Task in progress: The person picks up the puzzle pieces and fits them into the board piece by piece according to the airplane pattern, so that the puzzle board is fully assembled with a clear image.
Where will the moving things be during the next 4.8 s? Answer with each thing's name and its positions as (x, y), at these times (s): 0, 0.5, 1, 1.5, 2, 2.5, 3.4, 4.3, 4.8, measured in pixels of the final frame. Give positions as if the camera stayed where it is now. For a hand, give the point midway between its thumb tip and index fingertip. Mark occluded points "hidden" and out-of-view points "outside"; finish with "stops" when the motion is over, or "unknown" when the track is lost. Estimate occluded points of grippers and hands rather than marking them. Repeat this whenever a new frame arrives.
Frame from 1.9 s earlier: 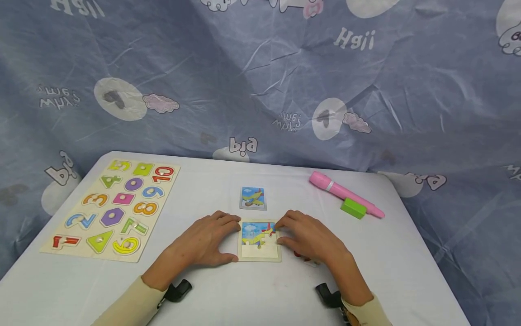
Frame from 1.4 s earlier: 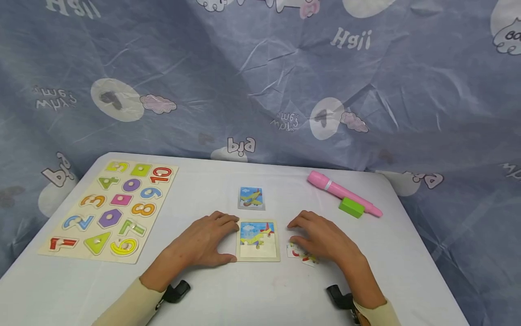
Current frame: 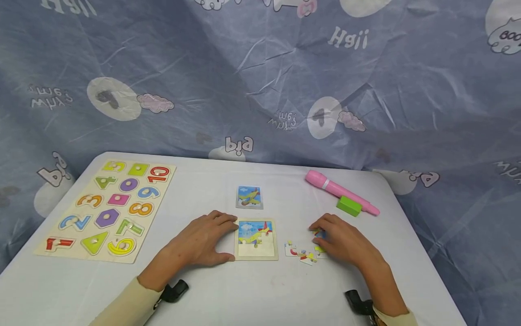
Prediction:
blue jigsaw piece with airplane tail section: (319, 235) (321, 236) (321, 235) (319, 233) (309, 232) (297, 231) (278, 233) (268, 237) (266, 238)
right hand: (319, 237) (327, 238) (327, 237) (325, 235) (317, 234) (304, 233) (286, 235) (274, 241) (273, 242)

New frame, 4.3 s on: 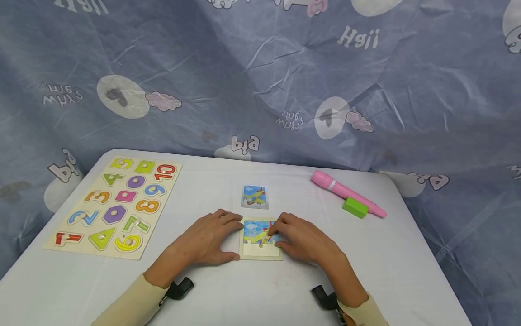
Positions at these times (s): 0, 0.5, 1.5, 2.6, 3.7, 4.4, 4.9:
white jigsaw piece with red airplane nose: hidden hidden hidden (296, 248) (288, 247) (274, 244) (265, 246)
right hand: (279, 241) (279, 242) (287, 242) (300, 251) (293, 249) (278, 248) (268, 248)

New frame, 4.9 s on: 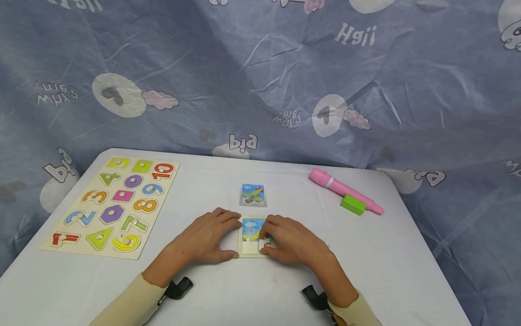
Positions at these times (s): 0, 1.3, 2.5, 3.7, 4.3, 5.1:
white jigsaw piece with red airplane nose: (264, 244) (250, 244) stops
right hand: (267, 246) (252, 249) (251, 249) (289, 246) (305, 252) (317, 256)

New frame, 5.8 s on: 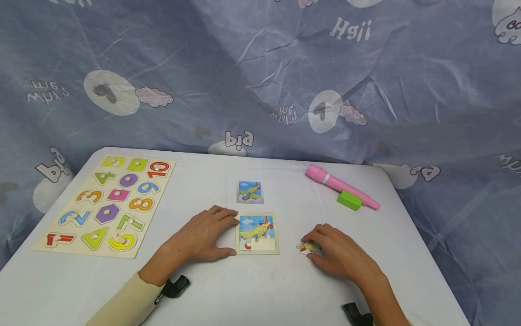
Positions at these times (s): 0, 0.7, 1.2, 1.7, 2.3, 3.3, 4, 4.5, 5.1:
jigsaw piece with red and yellow airplane belly: (306, 248) (298, 244) (288, 242) (277, 241) (268, 242) (256, 244) stops
right hand: (313, 251) (305, 247) (296, 244) (286, 242) (276, 244) (264, 248) (263, 249) (263, 248) (275, 244)

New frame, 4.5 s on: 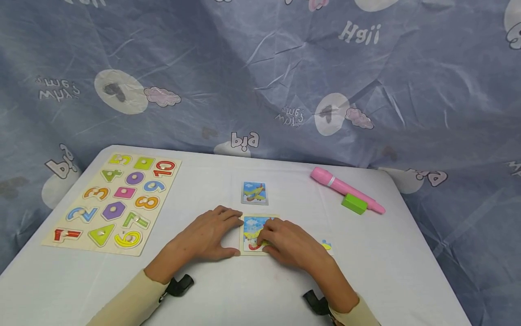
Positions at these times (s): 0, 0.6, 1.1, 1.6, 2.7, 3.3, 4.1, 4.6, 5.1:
jigsaw piece with yellow airplane wing: (326, 246) hidden hidden hidden (327, 247) (324, 247) (305, 243) (295, 242) (284, 243)
right hand: (267, 249) (280, 246) (293, 246) (305, 247) (329, 251) (327, 250) (308, 247) (298, 246) (287, 246)

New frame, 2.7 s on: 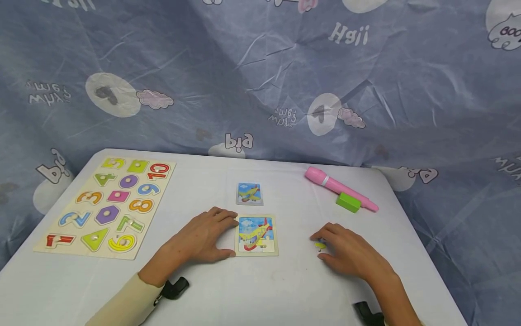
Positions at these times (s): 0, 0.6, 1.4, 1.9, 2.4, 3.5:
jigsaw piece with yellow airplane wing: (321, 245) (318, 245) (300, 242) (290, 241) (279, 243) (269, 244)
right hand: (323, 249) (321, 248) (303, 246) (293, 245) (282, 245) (272, 248)

